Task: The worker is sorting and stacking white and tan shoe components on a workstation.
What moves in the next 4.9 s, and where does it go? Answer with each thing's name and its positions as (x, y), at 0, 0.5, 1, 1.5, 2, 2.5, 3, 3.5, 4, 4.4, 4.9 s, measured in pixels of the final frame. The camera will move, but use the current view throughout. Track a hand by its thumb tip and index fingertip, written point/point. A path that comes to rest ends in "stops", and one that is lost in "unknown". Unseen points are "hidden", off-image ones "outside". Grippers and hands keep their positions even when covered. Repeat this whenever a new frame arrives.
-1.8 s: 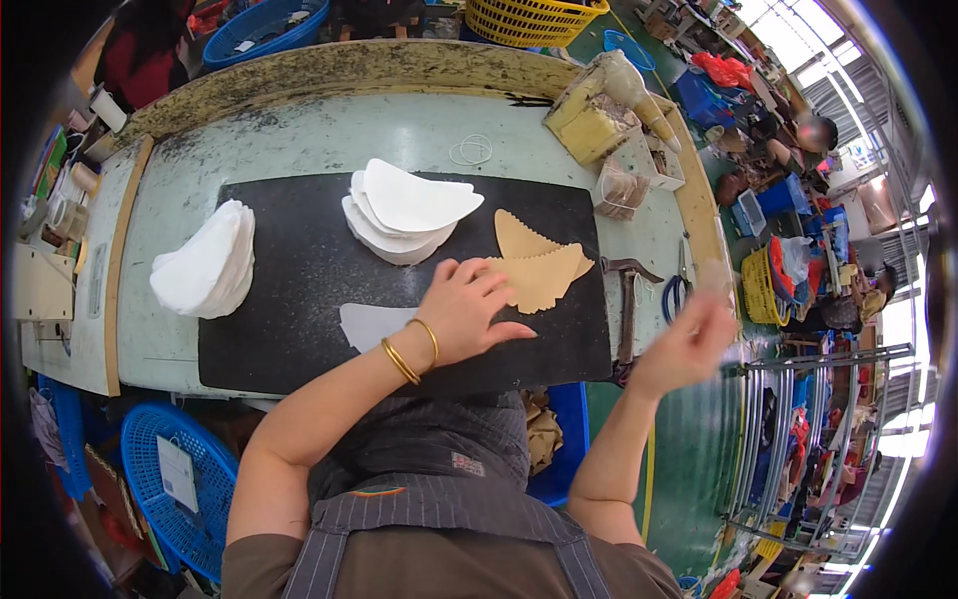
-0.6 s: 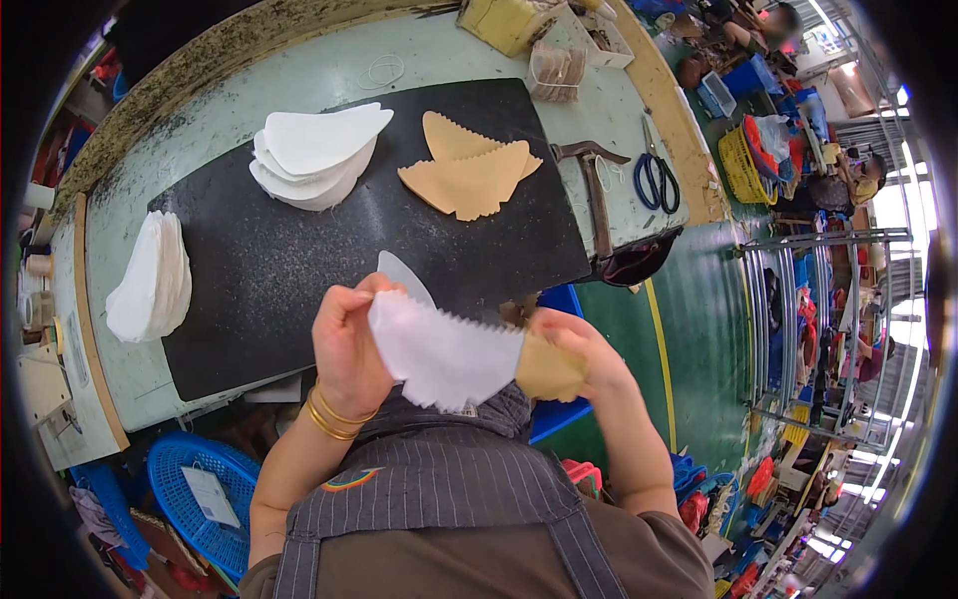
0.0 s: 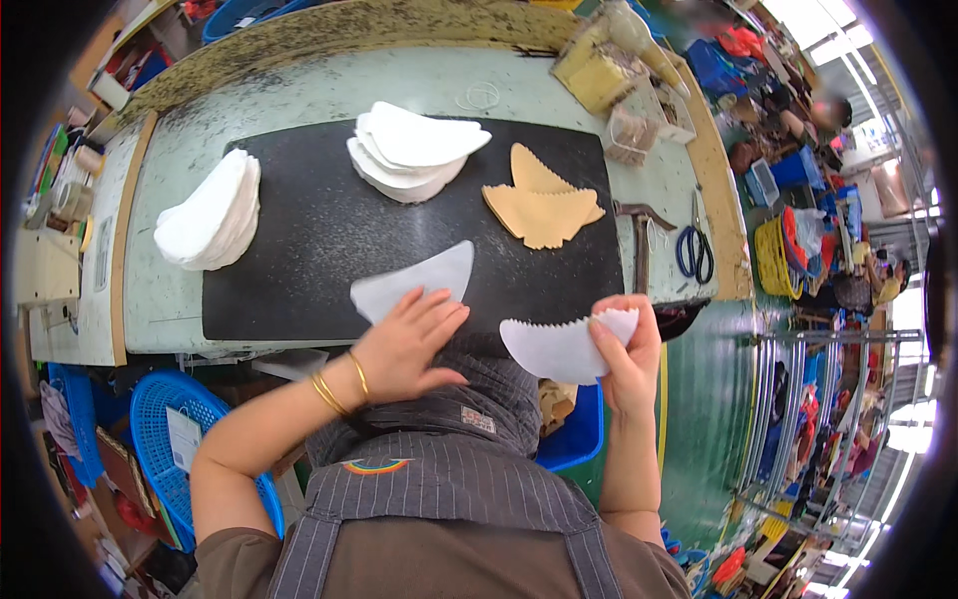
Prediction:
white smooth-edged shoe piece: (416, 282) (417, 278) (417, 275) (427, 296) (386, 252) (386, 252) (386, 252) (386, 252) (386, 252) (394, 261) (402, 271)
serrated adhesive shoe piece: (566, 347) (411, 265) (415, 273) (426, 295) hidden hidden hidden hidden hidden hidden hidden
serrated adhesive shoe piece: (540, 214) (540, 214) (540, 214) (546, 211) (608, 199) (548, 202) (505, 255) (459, 356) (441, 283) (393, 265) (400, 270)
left hand: (456, 383)/(460, 310) (387, 235)/(376, 212) (396, 253)/(400, 214) (419, 334)/(431, 304) (530, 278)/(517, 222) (471, 247)/(488, 233) (507, 299)/(524, 285) (411, 271)/(413, 291) (389, 265)/(393, 236) (370, 245)/(368, 226) (399, 324)/(405, 254)
right hand: (589, 326)/(606, 307) (445, 249)/(465, 236) (445, 263)/(460, 242) (528, 243)/(523, 224) (629, 211)/(628, 212) (492, 253)/(498, 224) (527, 299)/(531, 280) (545, 356)/(533, 358) (473, 287)/(488, 261) (423, 269)/(441, 253) (455, 266)/(473, 244)

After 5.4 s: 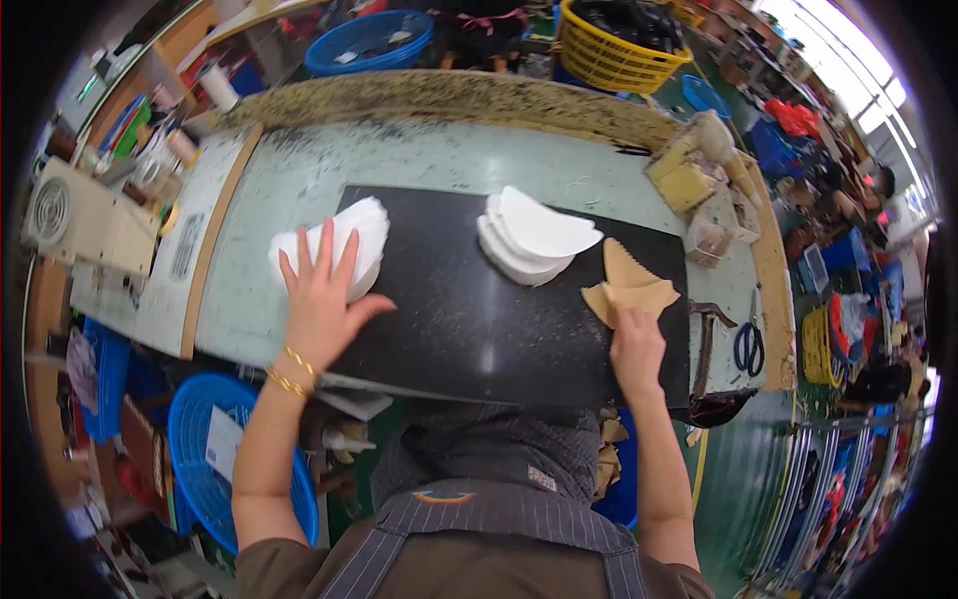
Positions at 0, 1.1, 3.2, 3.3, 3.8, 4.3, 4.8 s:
serrated adhesive shoe piece: (635, 299) (579, 331) (571, 358) (564, 355) (546, 407) (548, 410) (592, 400)
left hand: (372, 285)/(362, 233) (569, 346)/(582, 335) (549, 332)/(561, 333) (550, 334)/(562, 337) (549, 381)/(562, 368) (543, 390)/(559, 386) (560, 337)/(566, 329)
right hand: (618, 327)/(617, 308) (587, 350)/(590, 327) (572, 409)/(568, 389) (544, 420)/(531, 397) (579, 380)/(579, 363) (689, 396)/(686, 406) (593, 423)/(598, 412)

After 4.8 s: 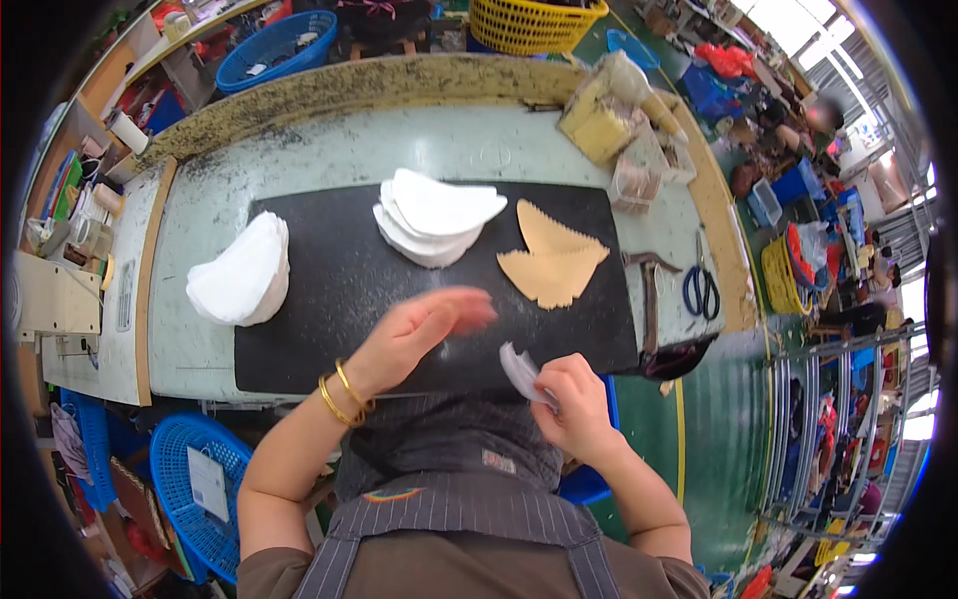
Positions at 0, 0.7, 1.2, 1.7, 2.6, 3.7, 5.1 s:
serrated adhesive shoe piece: (524, 374) (514, 318) (514, 276) (539, 274) (577, 263) (577, 263) (563, 261)
white smooth-edged shoe piece: (446, 204) (456, 197) (455, 207) (456, 200) (439, 191) (436, 208) (469, 322)
left hand: (472, 314)/(482, 303) (438, 218)/(428, 211) (434, 212)/(440, 206) (433, 220)/(442, 207) (368, 240)/(369, 222) (420, 213)/(408, 212) (471, 395)/(459, 338)
right hand: (531, 398)/(531, 387) (518, 314)/(517, 297) (534, 261)/(529, 255) (545, 281)/(575, 268) (452, 222)/(448, 211) (447, 214)/(456, 213) (547, 296)/(560, 268)

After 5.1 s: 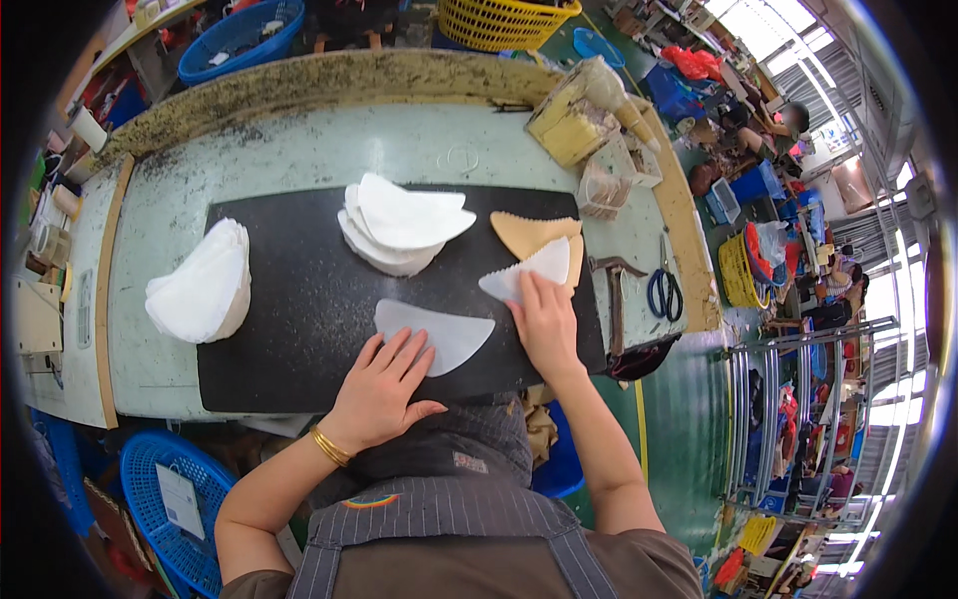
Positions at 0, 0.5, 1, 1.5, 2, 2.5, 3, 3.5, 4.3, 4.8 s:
serrated adhesive shoe piece: (530, 271) (530, 276) (442, 239) (463, 344) (431, 356) (431, 354) (420, 374) hidden hidden hidden
white smooth-edged shoe piece: (436, 334) (401, 327) (401, 327) (412, 338) (422, 349) (431, 358) (418, 372) (445, 348) (378, 336) (378, 336)
serrated adhesive shoe piece: hidden hidden hidden (527, 280) (527, 280) (527, 280) (529, 281) (526, 278) (517, 275) (485, 289)
left hand: (444, 409)/(428, 352) (528, 307)/(525, 280) (417, 243)/(415, 228) (417, 342)/(408, 302) (393, 349)/(388, 321) (393, 351)/(385, 327) (449, 426)/(460, 399) (455, 330)/(451, 307) (471, 309)/(480, 293) (492, 326)/(501, 306)
right hand: (513, 305)/(527, 277) (560, 263)/(578, 257) (566, 265)/(545, 263) (509, 317)/(513, 317) (464, 334)/(476, 332) (460, 342)/(475, 332) (511, 314)/(512, 290) (511, 289)/(513, 285) (486, 319)/(498, 295) (506, 326)/(511, 313)

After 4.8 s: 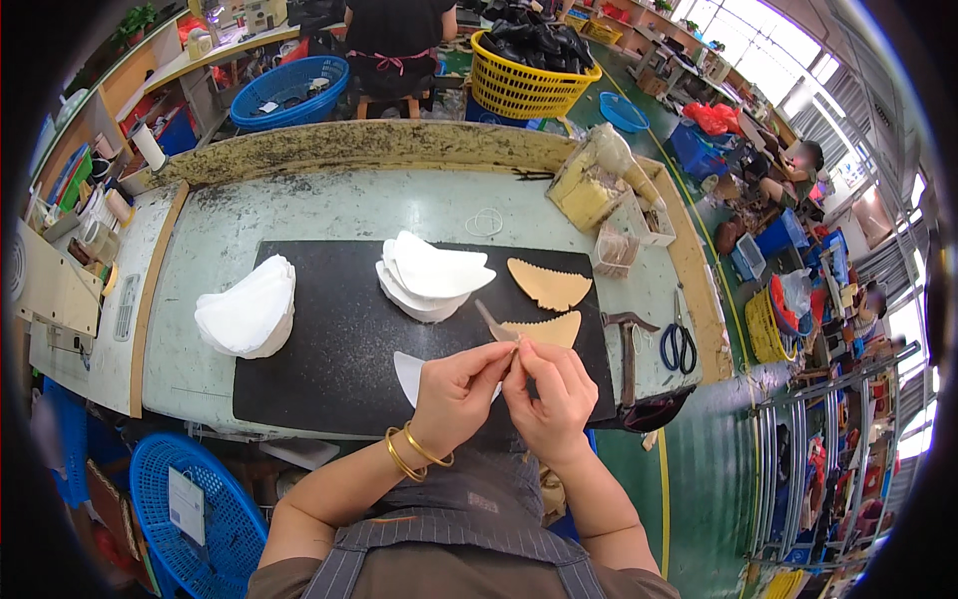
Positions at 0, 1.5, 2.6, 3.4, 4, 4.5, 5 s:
white smooth-edged shoe piece: (409, 376) (409, 376) (409, 376) (409, 376) (409, 376) (426, 383) (440, 388)
serrated adhesive shoe piece: (494, 322) (438, 392) (466, 357) (481, 426) (497, 430) (443, 387) (440, 387)
tan backing paper scrap: hidden (442, 435) (490, 354) (581, 410) hidden hidden hidden
left hand: (502, 359)/(512, 342) (390, 363)/(398, 374) (473, 394)/(472, 371) (450, 471)/(462, 438) (467, 461)/(462, 416) (421, 378)/(412, 356) (452, 448)/(459, 384)
right hand: (514, 360)/(518, 347) (534, 463)/(546, 451) (500, 398)/(504, 383) (593, 449)/(595, 438) (518, 426)/(527, 409) (467, 390)/(477, 384) (484, 388)/(501, 386)

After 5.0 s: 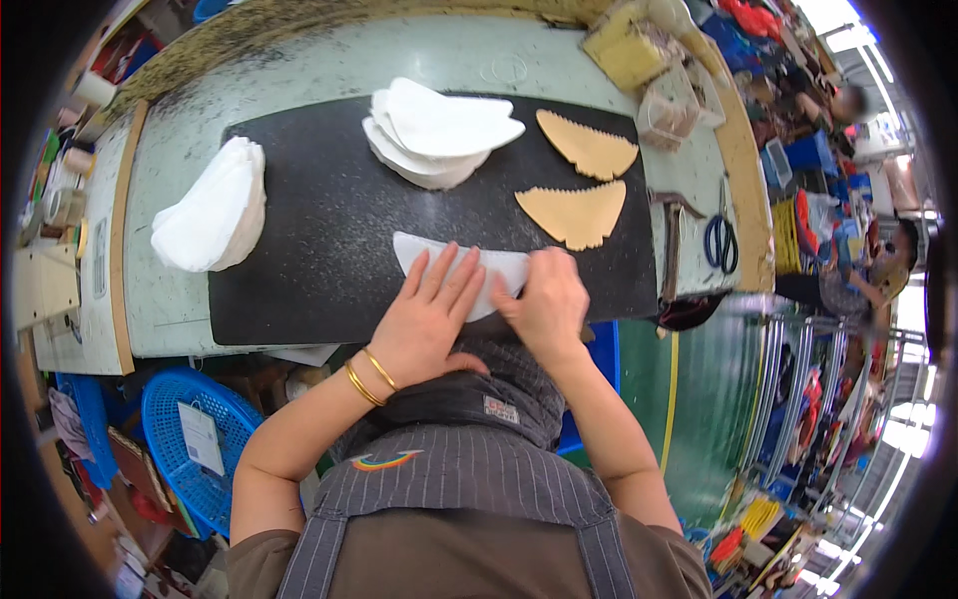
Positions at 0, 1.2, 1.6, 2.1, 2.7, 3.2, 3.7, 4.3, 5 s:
white smooth-edged shoe piece: (464, 276) (217, 206) stops
white smooth-edged shoe piece: (449, 121) (462, 129) (565, 113) (472, 249) (448, 255) stops
serrated adhesive shoe piece: (575, 213) (575, 213) (575, 213) (592, 211) (635, 231) (564, 259) (574, 250) (568, 378) (452, 260)
tan backing paper: hidden hidden hidden hidden hidden hidden (568, 239) (577, 440) hidden
left hand: (476, 347)/(487, 269) (428, 143)/(428, 128) (441, 189)/(431, 149) (498, 308)/(489, 260) (601, 257)/(597, 237) (555, 281)/(575, 262) (602, 344)/(616, 334) (530, 380)/(536, 353) (408, 226)/(404, 208)
right hand: (516, 273)/(537, 273) (486, 128)/(489, 136) (565, 201)/(559, 180) (568, 232)/(567, 215) (632, 256)/(646, 244) (579, 286)/(584, 261) (624, 280)/(611, 276) (556, 382)/(569, 352) (478, 245)/(495, 229)

